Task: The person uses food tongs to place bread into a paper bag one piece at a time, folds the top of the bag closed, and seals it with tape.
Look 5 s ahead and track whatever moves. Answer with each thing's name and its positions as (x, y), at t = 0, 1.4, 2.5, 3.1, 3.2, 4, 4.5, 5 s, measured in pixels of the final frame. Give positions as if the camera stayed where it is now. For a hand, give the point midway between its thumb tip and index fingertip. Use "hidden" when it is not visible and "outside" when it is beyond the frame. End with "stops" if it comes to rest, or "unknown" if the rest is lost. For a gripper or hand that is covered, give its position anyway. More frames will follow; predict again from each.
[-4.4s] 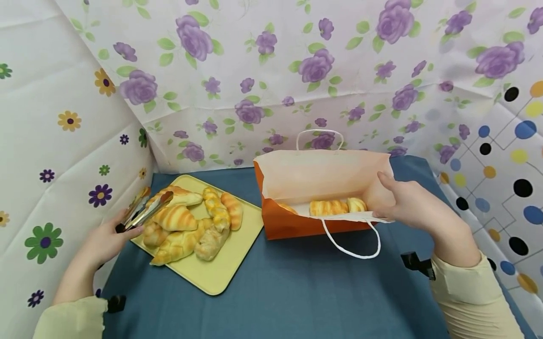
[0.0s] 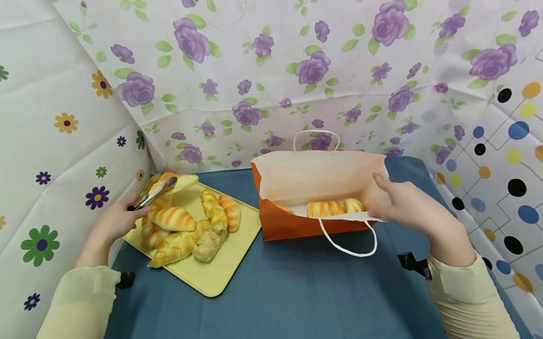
metal food tongs: (153, 194) (162, 185) (179, 179) (200, 185) (209, 186) (254, 187) (276, 187) (295, 181)
triangular bread: (176, 182) (187, 169) (215, 157) (241, 162) (249, 164) (294, 173) (309, 180) (315, 183)
left hand: (143, 197) (154, 187) (173, 184) (193, 188) (200, 189) (244, 189) (265, 187) (282, 181)

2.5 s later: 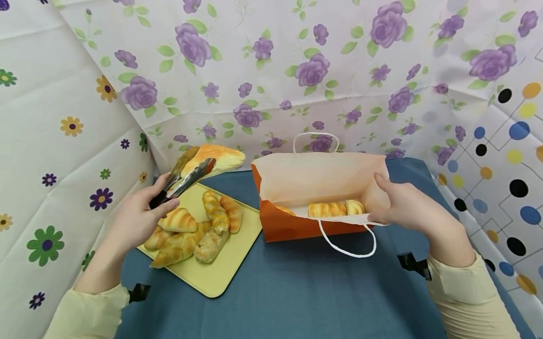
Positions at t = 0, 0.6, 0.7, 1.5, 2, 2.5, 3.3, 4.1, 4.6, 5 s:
metal food tongs: (181, 180) (201, 187) (209, 187) (253, 188) (276, 188) (294, 182) (310, 189) (304, 208) (309, 204) (309, 208)
triangular bread: (216, 158) (241, 163) (249, 165) (292, 174) (308, 181) (315, 184) (318, 194) (314, 202) stops
left hand: (175, 186) (194, 189) (200, 190) (244, 190) (264, 188) (282, 182) (288, 192) (286, 207) stops

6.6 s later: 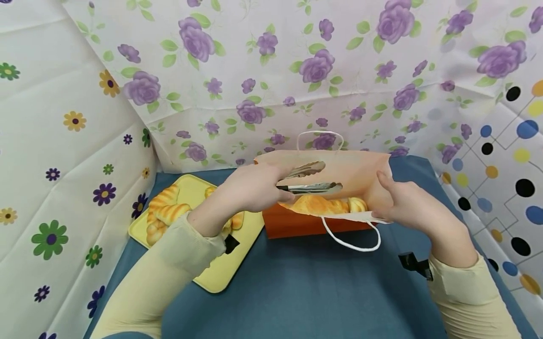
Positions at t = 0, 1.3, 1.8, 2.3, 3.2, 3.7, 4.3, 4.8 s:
metal food tongs: (304, 184) (203, 180) (164, 201) (151, 215) (150, 214) (152, 213) stops
left hand: (295, 182) (195, 183) (158, 202) (145, 217) (139, 212) (141, 211) (142, 210) (145, 210)

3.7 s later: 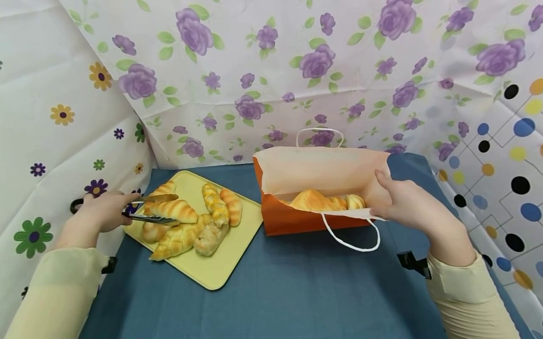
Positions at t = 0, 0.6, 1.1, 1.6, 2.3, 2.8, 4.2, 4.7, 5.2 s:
metal food tongs: (148, 210) (149, 210) (151, 210) (157, 188) (174, 172) (191, 174) (259, 178) (288, 181) (313, 187)
striped croissant: (176, 211) (177, 211) (180, 210) (190, 175) (204, 144) (227, 143) (307, 153) (331, 165) (343, 180)
left hand: (137, 208) (138, 207) (141, 207) (148, 191) (167, 183) (184, 182) (250, 180) (276, 187) (296, 192)

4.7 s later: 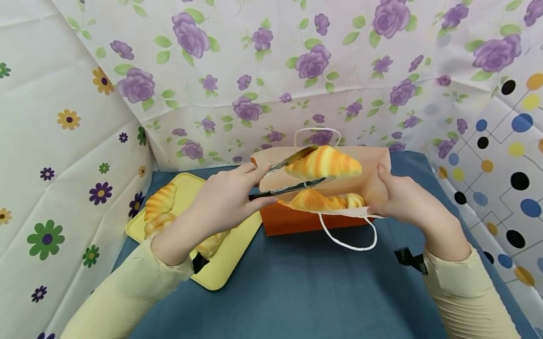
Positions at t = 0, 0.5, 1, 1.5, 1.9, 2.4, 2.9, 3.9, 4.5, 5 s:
metal food tongs: (284, 181) (310, 186) (322, 190) (333, 192) (336, 193) (340, 193) (347, 196) (343, 195) stops
striped croissant: (324, 164) (337, 178) (338, 183) (342, 185) stops
left hand: (272, 187) (293, 191) (303, 196) (313, 200) (317, 202) (319, 200) (326, 202) stops

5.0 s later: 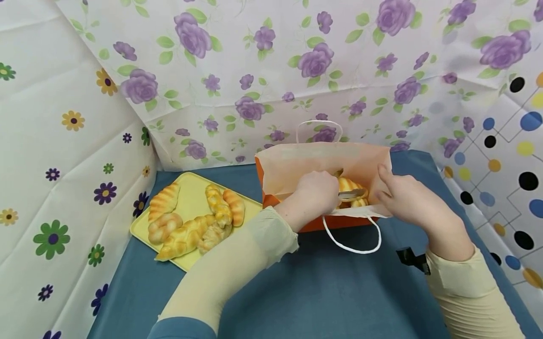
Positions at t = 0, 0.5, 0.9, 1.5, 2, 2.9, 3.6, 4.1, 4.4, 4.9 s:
metal food tongs: (346, 192) (342, 188) (339, 185) (336, 181) (334, 178) (281, 179) (222, 186) (197, 196) (172, 198) (150, 209)
left hand: (327, 200) (324, 201) (324, 200) (320, 188) (319, 183) (273, 190) (218, 196) (192, 202) (170, 202) (144, 215)

